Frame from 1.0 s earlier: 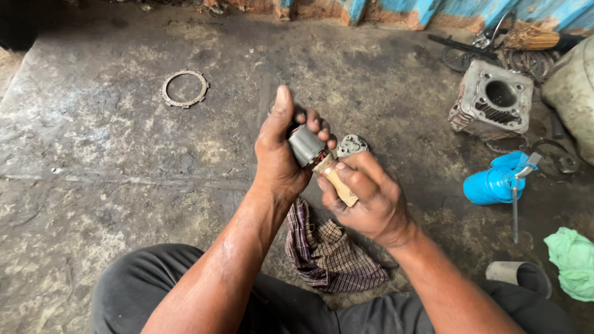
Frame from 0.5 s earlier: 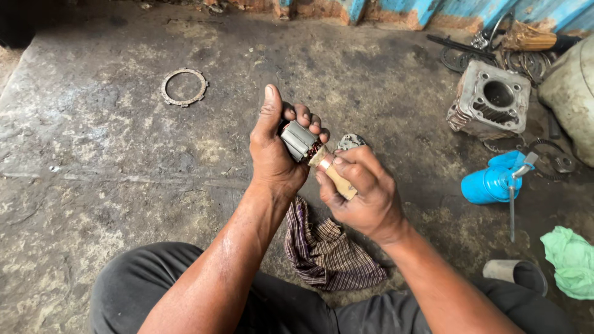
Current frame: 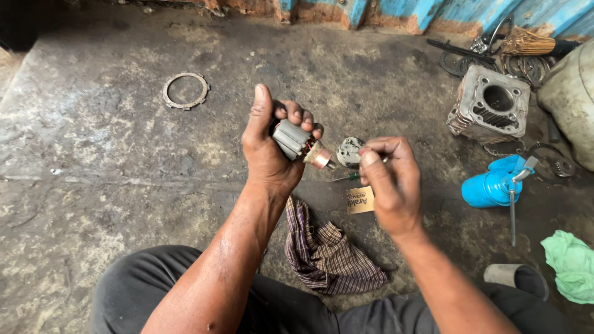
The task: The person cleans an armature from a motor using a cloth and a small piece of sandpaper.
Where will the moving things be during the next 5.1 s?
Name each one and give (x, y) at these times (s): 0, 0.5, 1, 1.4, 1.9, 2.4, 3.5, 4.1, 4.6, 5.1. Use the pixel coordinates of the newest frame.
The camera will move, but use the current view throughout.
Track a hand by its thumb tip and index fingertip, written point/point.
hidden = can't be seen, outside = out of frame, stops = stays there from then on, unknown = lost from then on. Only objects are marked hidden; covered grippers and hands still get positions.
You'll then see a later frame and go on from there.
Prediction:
motor armature: (292, 140) (313, 151) (315, 151) (311, 150) (313, 151) (314, 154) (309, 152) (315, 154) (310, 149) (311, 155)
small red sandpaper piece with tan backing: (369, 154) (343, 175) (334, 171) (346, 177) (337, 171) hidden (348, 181) (351, 178) (339, 175) (343, 189)
left hand: (254, 90)/(279, 115) (283, 97)/(303, 122) (285, 97)/(303, 122) (280, 97)/(299, 121) (283, 98)/(302, 122) (286, 100)/(305, 127) (276, 96)/(301, 126) (285, 97)/(307, 128) (278, 93)/(303, 123) (275, 97)/(304, 129)
right hand: (362, 156)/(363, 149) (332, 174)/(346, 158) (337, 168)/(346, 160) (333, 175)/(347, 168) (343, 168)/(336, 165) (344, 171)/(342, 176) (342, 173)/(347, 172) (342, 167)/(347, 166) (335, 171)/(340, 173) (348, 165)/(334, 178)

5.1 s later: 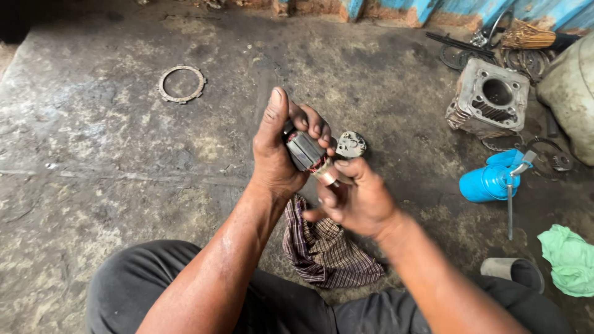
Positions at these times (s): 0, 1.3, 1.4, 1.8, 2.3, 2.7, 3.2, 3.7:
motor armature: (305, 151) (317, 156) (337, 165) (304, 154) (308, 153) (305, 149) (343, 141) (305, 151)
small red sandpaper piece with tan backing: (338, 186) hidden hidden (345, 206) stops
purple striped cloth: (327, 253) (337, 181) (337, 221) (325, 293) (326, 279) stops
left hand: (268, 93)/(297, 126) (279, 112)/(304, 133) (313, 114)/(329, 140) (270, 95)/(294, 127) (272, 104)/(297, 129) (267, 100)/(295, 125) (326, 124)/(326, 98) (302, 113)/(309, 125)
right hand: (343, 161)/(328, 175) (346, 151)/(340, 146) (353, 152)/(340, 154) (291, 275)/(289, 248) (339, 163)/(334, 161) (341, 160)/(328, 163) (356, 150)/(343, 150) (350, 155)/(353, 152)

